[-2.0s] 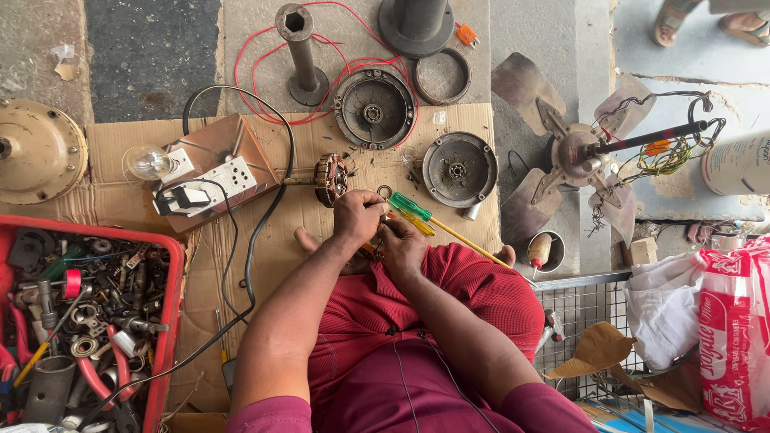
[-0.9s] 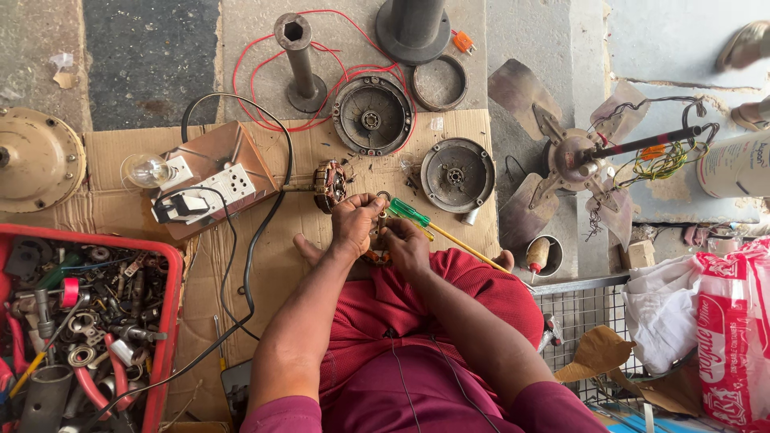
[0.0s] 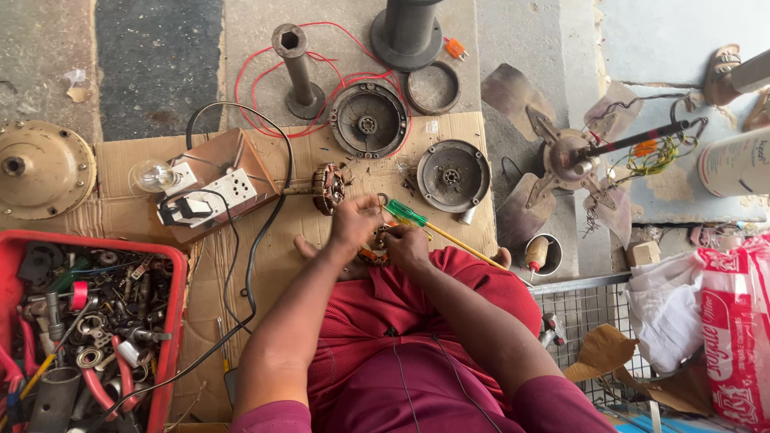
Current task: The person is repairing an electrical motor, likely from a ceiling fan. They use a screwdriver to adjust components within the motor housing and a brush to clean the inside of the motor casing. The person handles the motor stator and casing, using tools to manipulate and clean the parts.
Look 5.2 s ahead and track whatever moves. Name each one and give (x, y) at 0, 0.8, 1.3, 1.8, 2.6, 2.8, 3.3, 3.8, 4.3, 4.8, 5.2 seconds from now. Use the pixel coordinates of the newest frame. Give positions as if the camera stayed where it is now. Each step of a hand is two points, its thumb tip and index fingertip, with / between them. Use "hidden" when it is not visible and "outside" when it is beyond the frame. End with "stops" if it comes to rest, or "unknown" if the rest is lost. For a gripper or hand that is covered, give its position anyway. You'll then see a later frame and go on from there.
motor stator with orange windings and shaft: (379, 244) (381, 237) (379, 229) (378, 228) (384, 248) (386, 249) (385, 251) (383, 249) (385, 255) stops
left hand: (384, 204)/(380, 195) (387, 230)/(381, 238) (396, 232)/(392, 231) (380, 233)/(379, 234) (391, 219)/(380, 210) (388, 217)/(375, 210) (386, 216)/(378, 220) (374, 210)/(373, 218) (378, 210)/(380, 222) (380, 211)/(381, 220) (383, 213)/(383, 223)
right hand: (382, 234)/(381, 233) (401, 252)/(402, 249) (397, 248)/(399, 247) (406, 236)/(401, 229) (402, 216)/(404, 214) (398, 216)/(399, 215) (398, 218)/(396, 214) (396, 226)/(395, 222) (396, 243)/(394, 238) stops

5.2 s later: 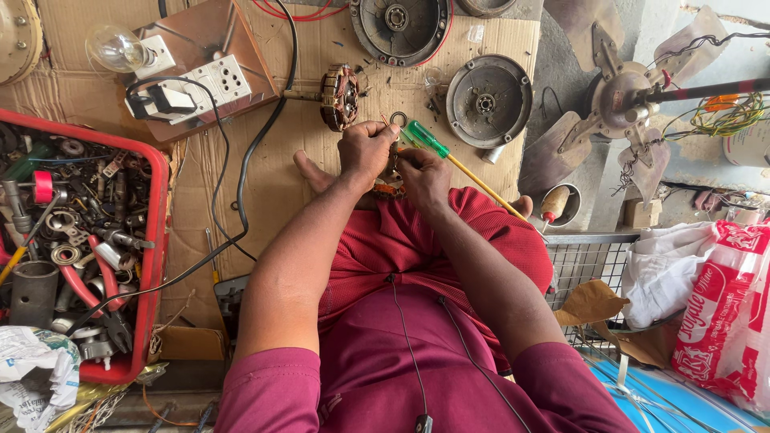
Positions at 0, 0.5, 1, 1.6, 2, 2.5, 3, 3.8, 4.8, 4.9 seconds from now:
motor stator with orange windings and shaft: (389, 177) (389, 177) (381, 176) (379, 169) (380, 169) (378, 167) (373, 170) (378, 169) stops
left hand: (396, 127)/(394, 138) (396, 127)/(391, 132) (388, 130)/(382, 134) (387, 126)/(381, 131) stops
right hand: (400, 161)/(399, 155) (398, 155)/(404, 154) (390, 160)/(387, 161) (388, 152)/(386, 151) (389, 151)/(390, 152) (386, 150)/(388, 144) (390, 144)/(392, 138) (385, 144)/(382, 136) (384, 151)/(386, 137) (384, 152)/(385, 140)

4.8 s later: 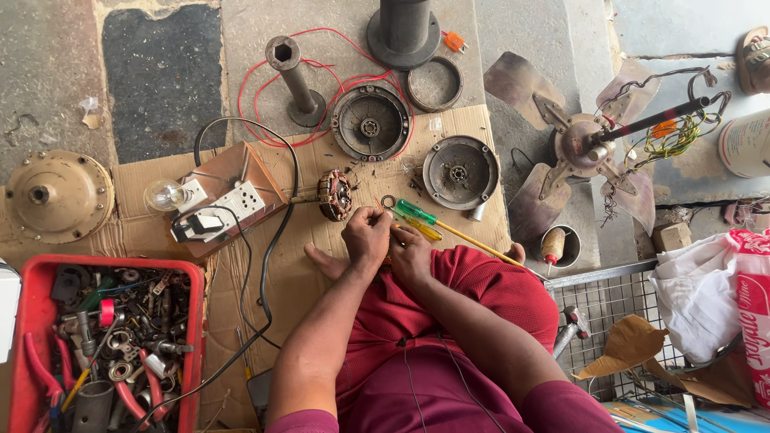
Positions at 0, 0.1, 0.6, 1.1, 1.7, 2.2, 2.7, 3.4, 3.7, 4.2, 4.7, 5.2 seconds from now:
motor stator with orange windings and shaft: (387, 254) (388, 255) (385, 254) (381, 252) (379, 250) (393, 251) (397, 242) (363, 195) (358, 196) (376, 213) (392, 232) (415, 236)
left hand: (387, 213)/(381, 216) (387, 213)/(382, 215) (381, 209)/(378, 217) (378, 206)/(378, 213) (360, 203)/(363, 198) (387, 224)/(386, 225) (394, 220)/(390, 227) (309, 154)/(324, 163) (302, 158)/(316, 167) (328, 171)/(339, 175) (347, 196)/(355, 197) (421, 255)/(416, 222)
right hand: (390, 234)/(390, 222) (390, 236)/(389, 224) (383, 232)/(379, 223) (385, 236)/(381, 230) (376, 222)/(375, 215) (380, 204)/(374, 204) (443, 199)/(436, 200) (461, 189)/(454, 192) (433, 188)/(409, 182) (419, 193)/(361, 186) (416, 260)/(404, 187) (462, 193)/(384, 201)

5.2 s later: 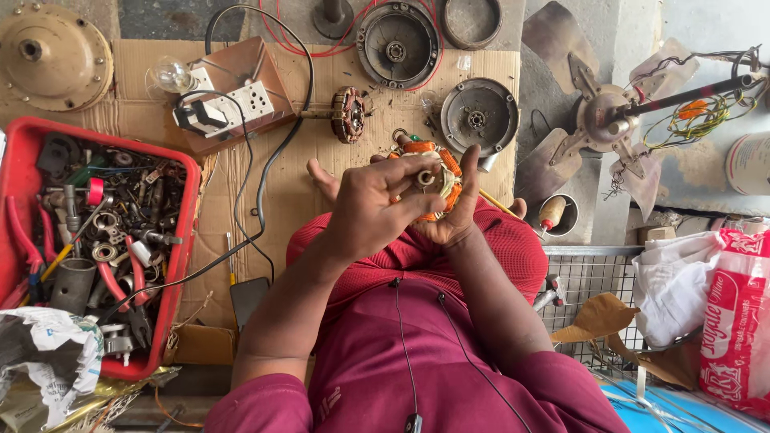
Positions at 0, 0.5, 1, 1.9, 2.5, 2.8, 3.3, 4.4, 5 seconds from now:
motor stator with orange windings and shaft: (427, 180) (438, 188) (439, 195) (375, 189) (325, 192) (333, 197) (334, 199) (359, 201) (337, 185)
left hand: (433, 197)/(435, 162) (409, 193)/(412, 166) (426, 167)/(420, 143) (327, 164)/(360, 154) (290, 182)/(354, 164) (302, 184)/(348, 164) (304, 183)/(345, 162) (327, 181)/(371, 173) (287, 165)/(335, 156)
right hand: (482, 147)/(401, 141) (488, 150)/(416, 147) (483, 153)/(416, 153) (397, 177)/(397, 153) (448, 203)/(426, 194) (426, 225)/(408, 211) (430, 227)/(413, 213) (416, 237)/(426, 231) (442, 211)/(446, 211)

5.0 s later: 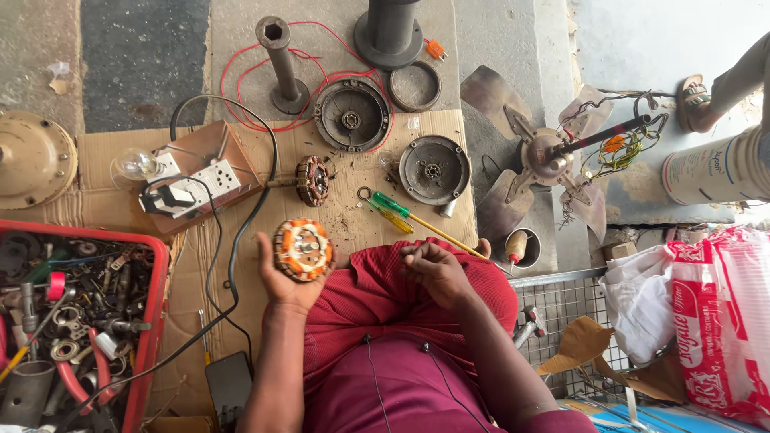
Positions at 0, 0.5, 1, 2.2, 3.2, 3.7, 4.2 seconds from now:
motor stator with orange windings and shaft: (303, 250) (258, 265) (275, 240) (263, 255) (269, 261) stops
left hand: (255, 235)/(302, 220) (239, 235)/(267, 246) (265, 241)/(274, 257) (275, 277)/(267, 272) (228, 306)/(219, 302) (90, 429)/outside outside
right hand: (412, 259)/(416, 258) (422, 258)/(419, 255) (424, 255)/(421, 254) (423, 256)/(419, 255) (447, 242)/(448, 240) (468, 222)/(463, 224) (474, 220)/(468, 220)

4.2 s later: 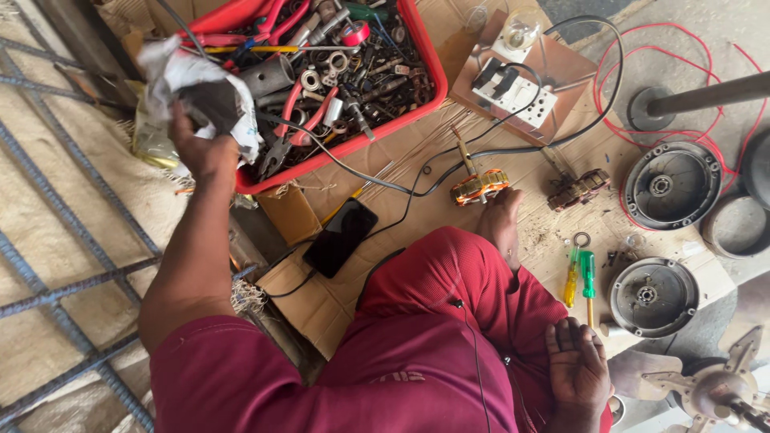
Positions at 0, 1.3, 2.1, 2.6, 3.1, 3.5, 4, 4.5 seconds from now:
crumpled white printed bag: (202, 96) (25, 103) hidden hidden hidden hidden hidden hidden
deep round dark metal motor casing: (671, 185) (671, 185) (671, 185) (671, 185) (671, 185) (671, 185) (671, 185) (567, 178)
left hand: (228, 111)/(181, 85) (77, 50)/outside (270, 127)/(260, 107) (251, 110)/(246, 93) unknown
right hand: (589, 339)/(586, 333) (595, 333)/(592, 327) (545, 342)/(546, 336) (532, 340)/(531, 329) (529, 335)/(530, 324) (527, 325)/(525, 316) (490, 262)/(508, 239) (537, 336)/(531, 321)

